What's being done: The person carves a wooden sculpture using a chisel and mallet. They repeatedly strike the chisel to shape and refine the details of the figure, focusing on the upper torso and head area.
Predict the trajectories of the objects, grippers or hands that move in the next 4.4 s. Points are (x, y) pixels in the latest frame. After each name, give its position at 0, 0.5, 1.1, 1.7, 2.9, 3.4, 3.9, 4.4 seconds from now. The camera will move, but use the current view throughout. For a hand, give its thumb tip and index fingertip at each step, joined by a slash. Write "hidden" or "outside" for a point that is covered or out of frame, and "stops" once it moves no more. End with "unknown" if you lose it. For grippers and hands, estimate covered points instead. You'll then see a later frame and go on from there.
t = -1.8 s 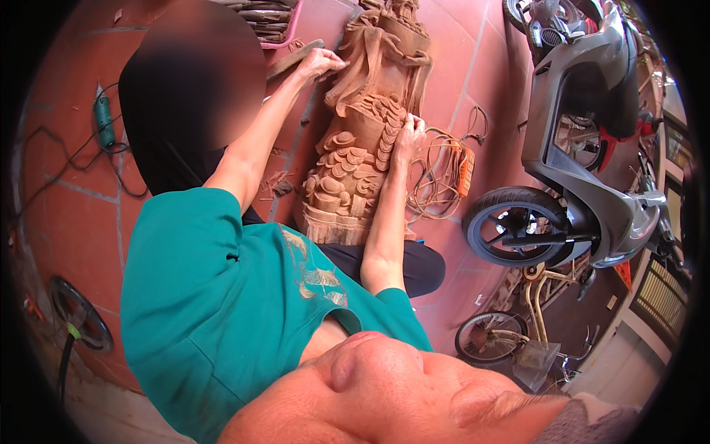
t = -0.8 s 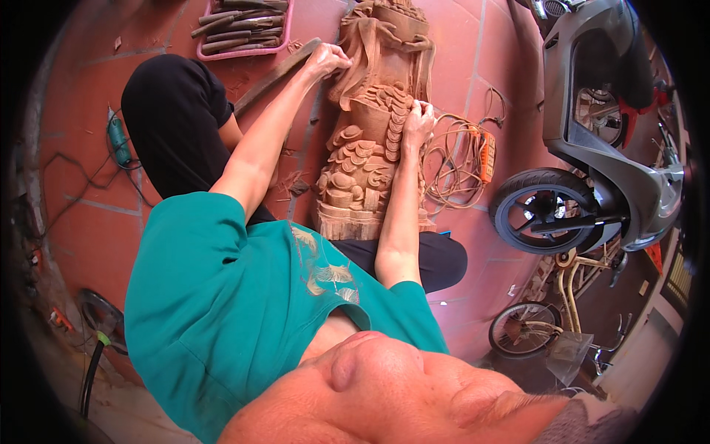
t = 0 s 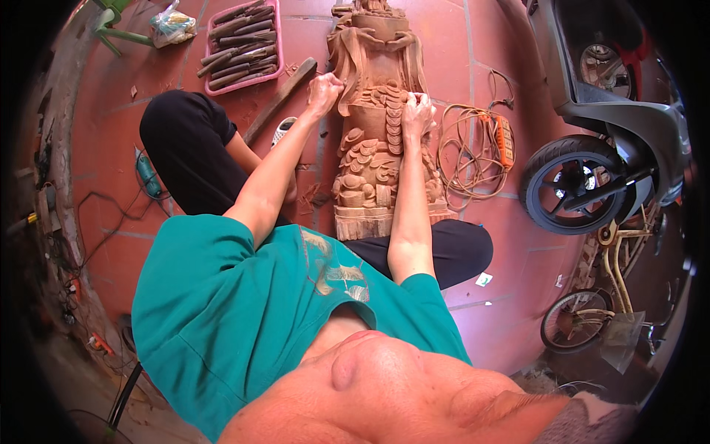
small carving chisel: (331, 83) (323, 85) (333, 88) (338, 70) (333, 56) (321, 95) (331, 75) (319, 70)
left hand: (342, 86)/(339, 83) (337, 88)/(327, 89) (335, 90)/(330, 83) (341, 74)/(338, 72) (341, 56)/(340, 52) (328, 96)/(330, 94) (338, 79)/(339, 77) (328, 86)/(331, 83)

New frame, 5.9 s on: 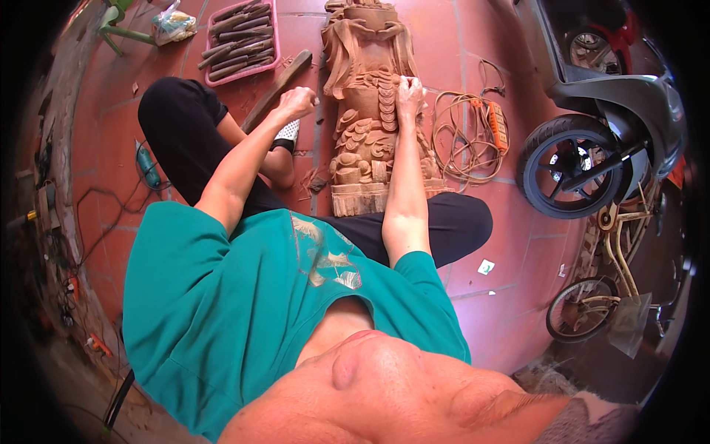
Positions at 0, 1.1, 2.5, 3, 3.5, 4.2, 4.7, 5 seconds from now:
small carving chisel: (309, 100) (305, 83) (419, 66) (420, 51) (421, 48) (416, 54) (419, 50) (415, 66)
left hand: (316, 100)/(312, 102) (311, 84)/(311, 83) (383, 80)/(375, 82) (382, 81)/(374, 82) (384, 83)/(377, 84) (381, 79)/(375, 80) stops
right hand: (401, 78)/(404, 80) (400, 73)/(402, 75) (406, 52)/(413, 54) (400, 36)/(410, 39) (402, 35)/(412, 33) (398, 41)/(409, 43) (399, 35)/(410, 37) (399, 53)/(409, 56)

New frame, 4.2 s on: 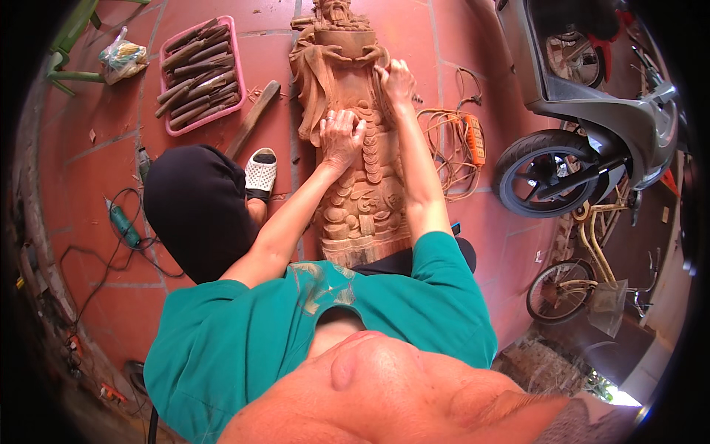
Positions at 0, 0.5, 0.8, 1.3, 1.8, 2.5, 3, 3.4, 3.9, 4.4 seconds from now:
small carving chisel: (396, 82) (400, 78) (396, 99) (395, 97) (396, 93) (397, 101) (395, 86) (396, 87) (398, 112) (398, 110)
right hand: (377, 68)/(389, 69) (378, 60)/(390, 63) (378, 84)/(389, 86) (376, 83)/(389, 86) (379, 81)/(390, 84) (378, 85)/(390, 89) (379, 69)/(389, 72) (379, 71)/(389, 73) (381, 102)/(393, 103) (385, 104)/(395, 104)

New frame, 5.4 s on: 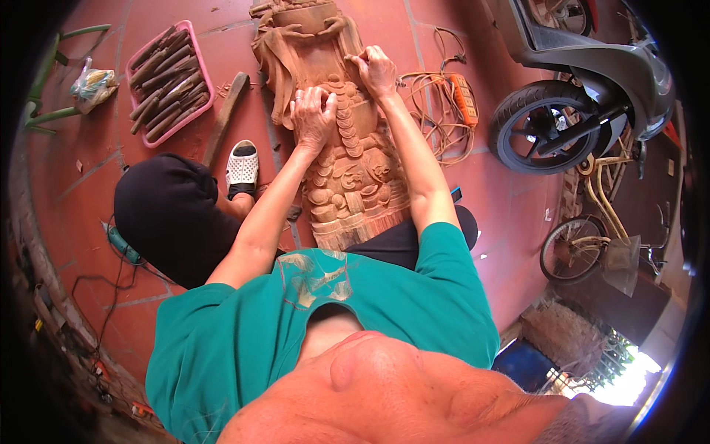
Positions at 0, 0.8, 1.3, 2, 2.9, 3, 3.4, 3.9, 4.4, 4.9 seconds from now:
small carving chisel: (367, 64) (370, 43) (373, 53) (369, 45) (361, 46) (362, 51) (361, 29) (355, 26) (361, 27) (369, 69)
right hand: (350, 56)/(362, 56) (345, 31)/(357, 29) (346, 40)/(360, 40) (352, 32)/(361, 34) (351, 43)/(359, 45) (354, 48)/(363, 51) (345, 11)/(353, 15) (349, 24)/(354, 27) (340, 11)/(349, 13) (351, 60)/(360, 60)

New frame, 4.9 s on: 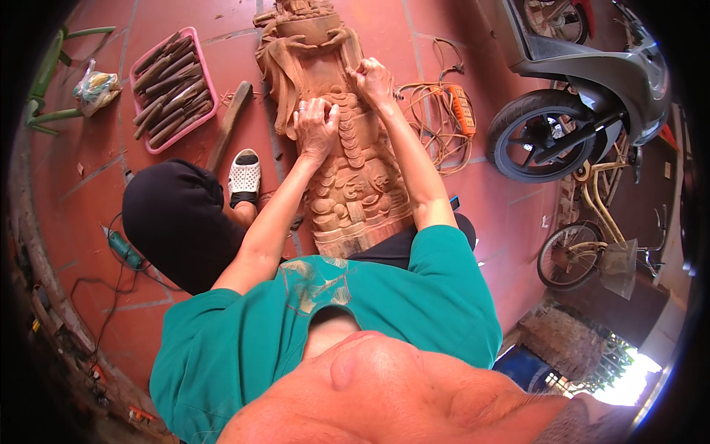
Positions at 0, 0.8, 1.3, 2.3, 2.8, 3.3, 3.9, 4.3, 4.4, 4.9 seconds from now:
small carving chisel: (368, 80) (372, 92) (377, 83) (380, 93) (377, 94) (371, 89) (372, 89) (371, 74) (373, 74) (374, 81)
right hand: (352, 71)/(360, 71) (363, 82)/(365, 85) (359, 76)/(370, 75) (367, 95)/(376, 94) (361, 88)/(370, 88) (355, 82)/(367, 82) (358, 86)/(370, 85) (358, 84)/(374, 77) (356, 83)/(373, 76) (363, 89)/(373, 81)

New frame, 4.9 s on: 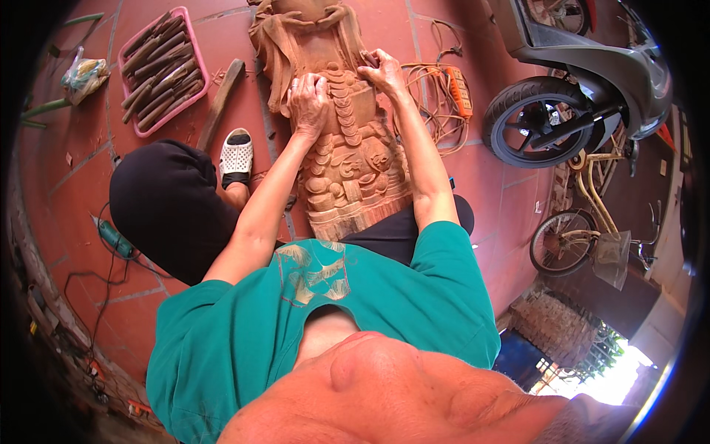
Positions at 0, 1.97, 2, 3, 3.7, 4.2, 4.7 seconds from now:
small carving chisel: (371, 59) (365, 51) (363, 51) (355, 35) (353, 50) (340, 55) (375, 71)
right hand: (359, 67)/(370, 59) (362, 51)/(360, 45) (361, 51)/(359, 47) (337, 33)/(334, 31) (346, 48)/(344, 48) (329, 47)/(332, 52) (366, 65)/(363, 53)

